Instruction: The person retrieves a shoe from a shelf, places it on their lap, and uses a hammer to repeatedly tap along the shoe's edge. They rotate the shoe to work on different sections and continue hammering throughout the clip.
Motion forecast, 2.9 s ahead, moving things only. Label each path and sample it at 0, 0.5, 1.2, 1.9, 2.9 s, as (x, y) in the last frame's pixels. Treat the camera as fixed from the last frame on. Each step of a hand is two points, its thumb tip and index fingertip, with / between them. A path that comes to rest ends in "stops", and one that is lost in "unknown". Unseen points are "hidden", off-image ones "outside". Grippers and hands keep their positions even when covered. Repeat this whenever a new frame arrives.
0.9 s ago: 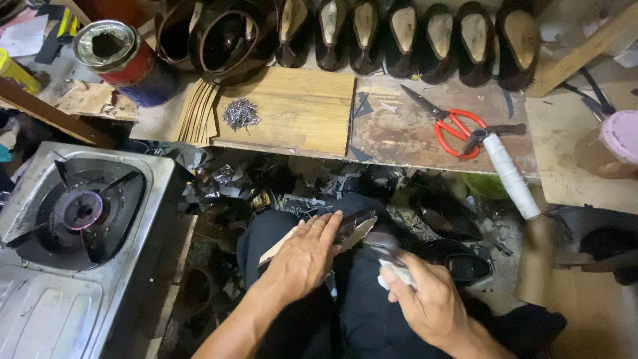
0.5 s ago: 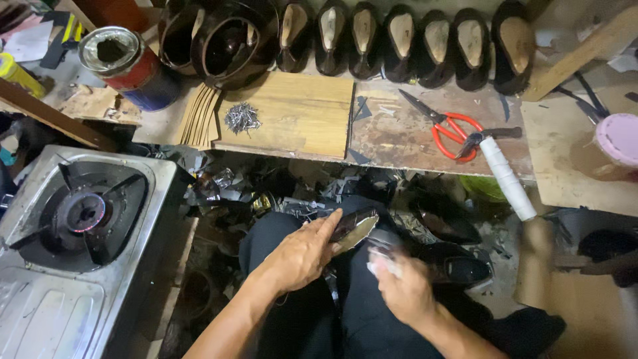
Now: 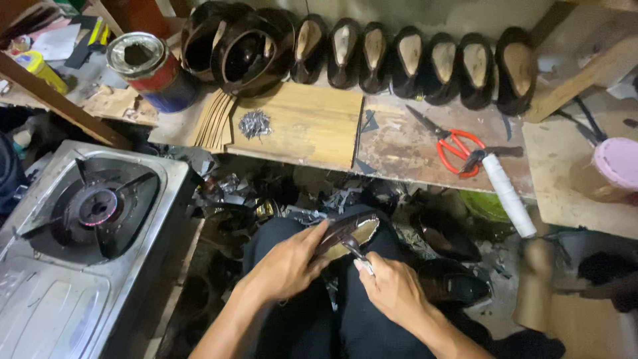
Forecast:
dark brown shoe with tan sole: (337, 240) (327, 247) (327, 245) (328, 246) (293, 315)
hammer with white-wrapped handle: (361, 259) (339, 309) (331, 298) (363, 278) (403, 269)
left hand: (322, 263)/(320, 222) (287, 291)/(283, 254) (282, 281)/(284, 255) (282, 277)/(286, 250) (246, 320)/(261, 293)
right hand: (361, 269)/(371, 273) (342, 311)/(334, 306) (335, 308)/(327, 288) (346, 279)/(345, 270) (393, 263)/(390, 263)

